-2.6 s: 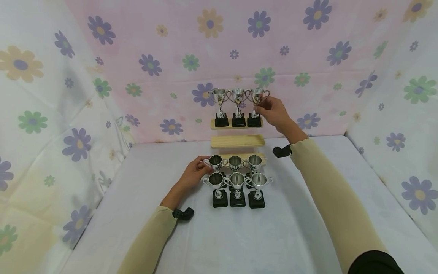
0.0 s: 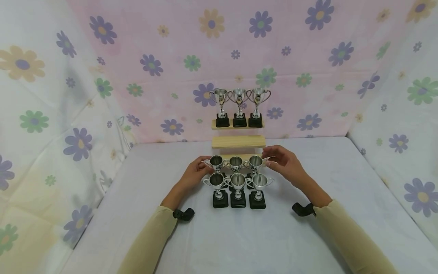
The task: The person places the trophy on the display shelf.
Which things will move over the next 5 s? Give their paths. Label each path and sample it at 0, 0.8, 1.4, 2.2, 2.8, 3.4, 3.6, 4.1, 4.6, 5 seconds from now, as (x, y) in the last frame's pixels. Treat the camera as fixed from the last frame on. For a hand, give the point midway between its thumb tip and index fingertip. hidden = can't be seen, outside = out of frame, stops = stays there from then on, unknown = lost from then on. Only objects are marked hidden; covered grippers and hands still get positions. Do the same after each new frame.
small silver trophy with black base: (255, 166) (255, 166) (255, 167) (256, 167) (256, 167) (256, 167) (257, 166) (259, 160) (257, 151) (249, 140)
right hand: (261, 157) (254, 168) (251, 171) (251, 173) (251, 172) (251, 169) (252, 168) (254, 162) (252, 150) (245, 140)

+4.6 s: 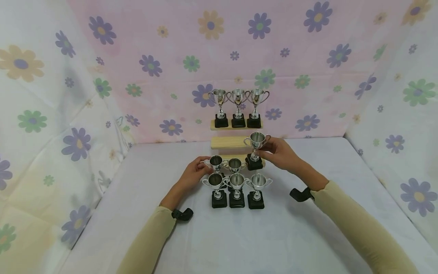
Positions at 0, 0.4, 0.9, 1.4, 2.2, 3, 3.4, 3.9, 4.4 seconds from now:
small silver trophy with black base: (256, 151) (248, 140) (242, 134) (237, 131) (230, 129) (226, 129) (224, 129) (222, 129) (220, 128)
right hand: (251, 150) (244, 141) (238, 135) (233, 131) (226, 129) (221, 130) (220, 130) (217, 129) (216, 129)

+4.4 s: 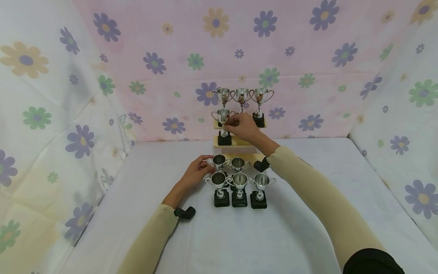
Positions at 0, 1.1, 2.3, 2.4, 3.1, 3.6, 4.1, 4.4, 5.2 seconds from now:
right hand: (219, 127) (222, 127) (243, 135) (247, 138) (258, 157) (259, 171) (261, 183) (256, 187) (253, 189)

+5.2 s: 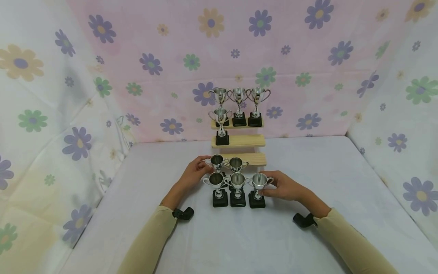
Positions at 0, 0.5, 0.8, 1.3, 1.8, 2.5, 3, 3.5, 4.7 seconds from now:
small silver trophy with black base: (258, 190) (259, 190) (259, 190) (260, 188) (261, 185) (263, 174) (263, 164) (261, 154) (247, 132)
right hand: (251, 189) (252, 189) (252, 188) (254, 187) (254, 182) (258, 174) (257, 163) (256, 154) (243, 133)

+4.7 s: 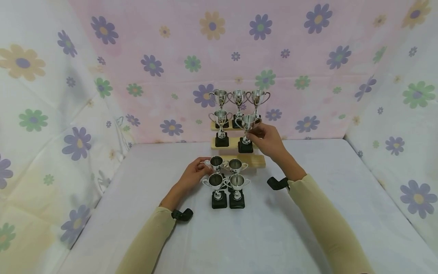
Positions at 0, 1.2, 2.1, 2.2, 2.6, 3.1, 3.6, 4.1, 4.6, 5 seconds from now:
small silver trophy with black base: (246, 134) (241, 130) stops
right hand: (243, 134) (238, 131) (236, 129) (236, 129) (235, 129) (235, 129) (243, 133) (246, 144) (246, 157) (244, 167)

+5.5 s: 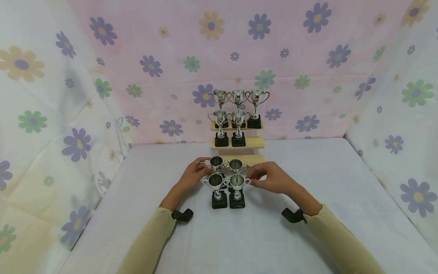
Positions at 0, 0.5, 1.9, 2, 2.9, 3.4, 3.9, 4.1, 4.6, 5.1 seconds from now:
small silver trophy with black base: (237, 191) (237, 191) (239, 190) (240, 189) (252, 176) (257, 167) (259, 155) (259, 149) (259, 140) (258, 134)
right hand: (243, 181) (234, 191) (233, 189) (234, 188) (247, 177) (254, 169) (256, 156) (255, 150) (255, 140) (254, 135)

